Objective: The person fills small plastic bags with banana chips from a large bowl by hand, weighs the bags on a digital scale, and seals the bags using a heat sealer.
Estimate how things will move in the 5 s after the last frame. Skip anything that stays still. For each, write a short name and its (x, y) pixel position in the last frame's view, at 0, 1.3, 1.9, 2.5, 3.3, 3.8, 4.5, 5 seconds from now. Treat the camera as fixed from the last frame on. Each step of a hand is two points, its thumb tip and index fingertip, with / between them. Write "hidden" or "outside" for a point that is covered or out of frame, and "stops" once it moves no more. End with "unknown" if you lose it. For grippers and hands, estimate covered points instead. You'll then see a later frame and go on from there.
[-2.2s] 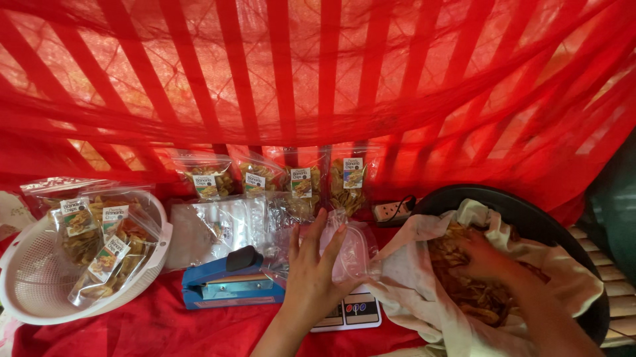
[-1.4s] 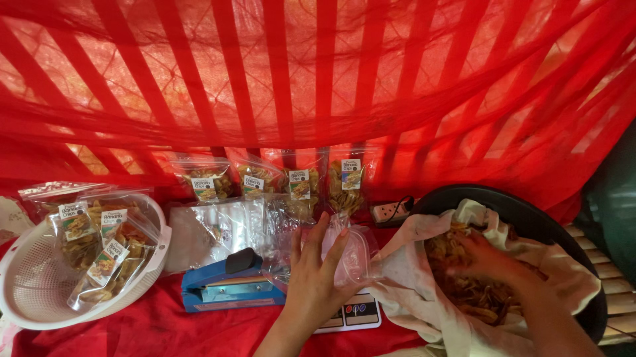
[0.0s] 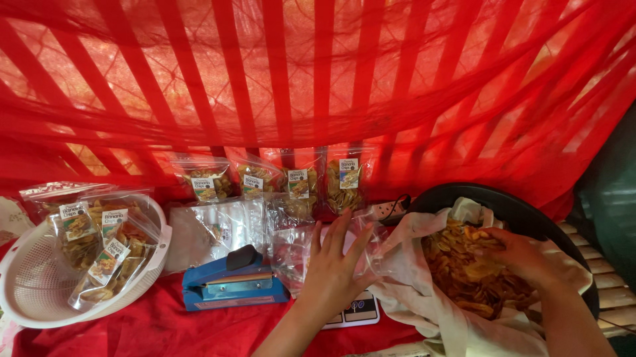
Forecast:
clear labeled zip bag: (323, 248) (322, 251) (328, 253) (334, 270) stops
clump of banana chips: (483, 266) (463, 265) (440, 245) (422, 234) (462, 234) (461, 238) (454, 242) (451, 244)
left hand: (377, 280)/(370, 224) (380, 274)/(369, 216) (370, 267)/(363, 211) (419, 251)/(417, 230) (449, 250)/(454, 234) (457, 253)/(456, 236) (451, 253)/(443, 235) (377, 314)/(372, 247)
right hand: (478, 251)/(477, 236) (469, 270)/(462, 258) (447, 254)/(443, 238) (425, 249)/(422, 221) (467, 249)/(469, 222) (467, 249)/(460, 225) (461, 253)/(455, 227) (448, 243)/(453, 236)

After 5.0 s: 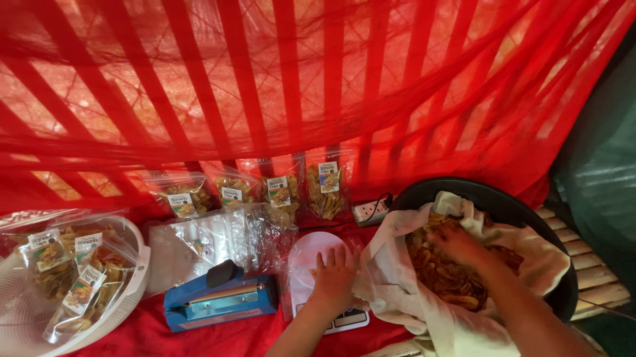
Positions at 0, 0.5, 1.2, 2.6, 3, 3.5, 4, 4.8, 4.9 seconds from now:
clear labeled zip bag: (316, 275) (319, 258) (330, 251) (315, 242) (309, 243) (310, 263) (322, 265) (332, 257) (328, 261)
left hand: (365, 311)/(355, 245) (359, 290)/(347, 232) (371, 298)/(341, 230) (338, 265)/(327, 220) (346, 274)/(341, 228) (372, 306)/(369, 233) (369, 320)/(355, 243) (375, 308)/(371, 248) (371, 305)/(358, 239)
right hand: (430, 234)/(435, 226) (422, 262)/(427, 225) (373, 240)/(363, 237) (358, 261)/(358, 249) (365, 249)/(362, 224) (361, 257)/(357, 243) (364, 265)/(359, 249) (371, 257)/(363, 231) (369, 261)/(360, 235)

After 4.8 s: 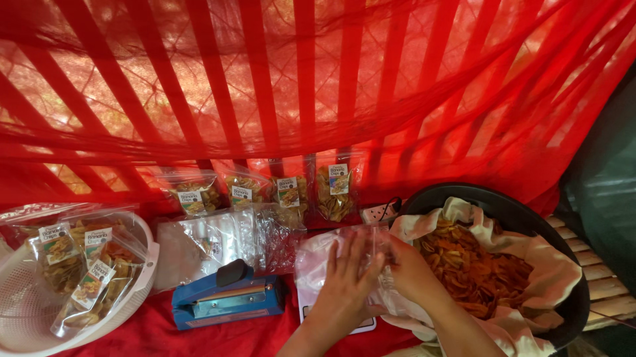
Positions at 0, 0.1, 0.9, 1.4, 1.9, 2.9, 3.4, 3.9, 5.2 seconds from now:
clear labeled zip bag: (343, 260) (338, 264) (365, 256) (364, 260) (353, 265) (342, 262) (342, 261) (341, 260) (342, 242)
left hand: (385, 312)/(382, 251) (381, 309)/(370, 242) (305, 254)/(311, 260) (382, 303)/(348, 246) (376, 307)/(351, 226) (369, 295)/(359, 243) (363, 291)/(362, 242) (365, 286)/(362, 237) (363, 260)/(319, 207)
right hand: (381, 261)/(373, 234) (379, 265)/(370, 238) (411, 261)/(397, 233) (399, 257)/(393, 231) (375, 272)/(360, 245) (429, 262)/(432, 238) (435, 262)/(434, 237) (457, 247)/(456, 232) (386, 200)/(379, 196)

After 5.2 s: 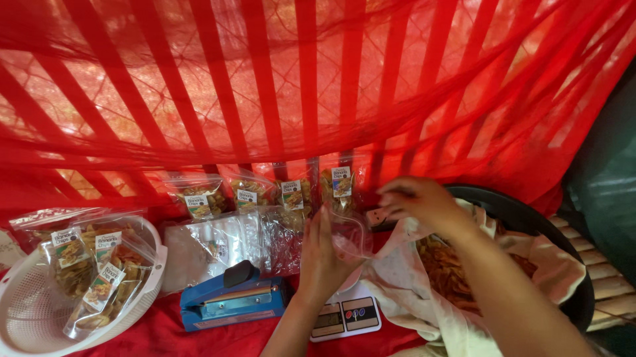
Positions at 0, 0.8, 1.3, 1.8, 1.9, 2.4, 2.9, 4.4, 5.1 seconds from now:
clear labeled zip bag: (346, 240) (342, 239) (340, 239) (341, 240) (341, 241) (346, 243) (350, 246) (359, 241) (350, 240)
handful of banana chips: hidden hidden hidden hidden hidden (449, 256) (458, 240) (374, 187) (358, 220)
left hand: (367, 258)/(323, 205) (362, 258)/(315, 207) (358, 259)/(314, 210) (360, 258)/(316, 212) (361, 259)/(318, 213) (364, 264)/(321, 217) (372, 268)/(333, 219) (381, 261)/(337, 212) (368, 248)/(325, 208)
right hand: (389, 199)/(382, 195) (439, 267)/(428, 248) (434, 271)/(425, 251) (444, 284)/(439, 254) (446, 287)/(437, 256) (449, 275)/(441, 245) (458, 250)/(455, 243) (371, 207)/(371, 190) (360, 238)/(358, 215)

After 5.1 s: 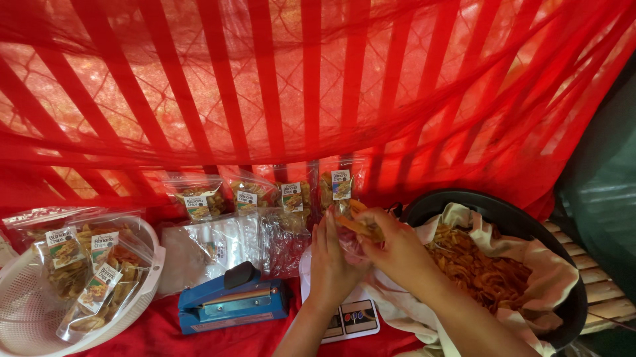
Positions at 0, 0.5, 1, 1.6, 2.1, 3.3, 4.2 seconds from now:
clear labeled zip bag: (352, 242) (348, 238) (332, 237) (337, 238) (343, 241) (336, 236) (336, 235)
left hand: (368, 251)/(327, 210) (373, 256)/(317, 209) (358, 253)/(296, 209) (361, 256)/(302, 210) (365, 263)/(313, 217) (357, 253)/(304, 207) (357, 256)/(305, 210)
right hand: (362, 240)/(360, 217) (375, 214)/(368, 204) (367, 258)/(366, 252) (358, 249)/(362, 234) (363, 246)/(367, 235) (373, 278)/(370, 268) (460, 265)/(460, 254)

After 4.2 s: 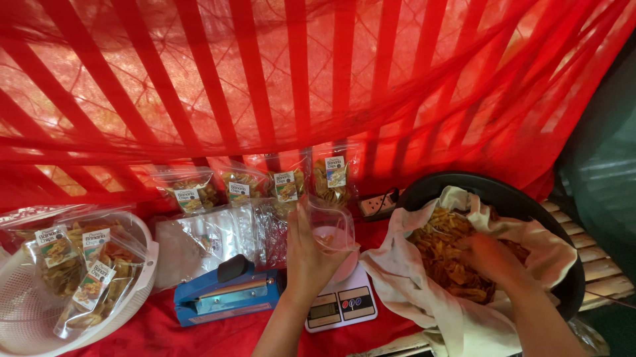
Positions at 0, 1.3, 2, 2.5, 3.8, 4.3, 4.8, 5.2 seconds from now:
clear labeled zip bag: (331, 228) (341, 235) (354, 236) (347, 234) (332, 227) (333, 230) (337, 230) (339, 230)
handful of banana chips: hidden (458, 263) (431, 211) (344, 222) (329, 225) (330, 227) (333, 227) (335, 227)
handful of banana chips: hidden hidden hidden hidden hidden (440, 261) (445, 249) (454, 237)
left hand: (353, 248)/(298, 203) (360, 252)/(315, 209) (378, 257)/(331, 211) (367, 250)/(318, 204) (355, 247)/(300, 201) (356, 248)/(301, 203) (359, 250)/(310, 204) (361, 250)/(313, 204)
right hand: (460, 253)/(460, 242) (460, 272)/(449, 254) (438, 206)/(430, 190) (337, 220)/(329, 205) (450, 282)/(434, 253) (444, 277)/(432, 251) (451, 248)/(457, 240) (456, 239)/(457, 230)

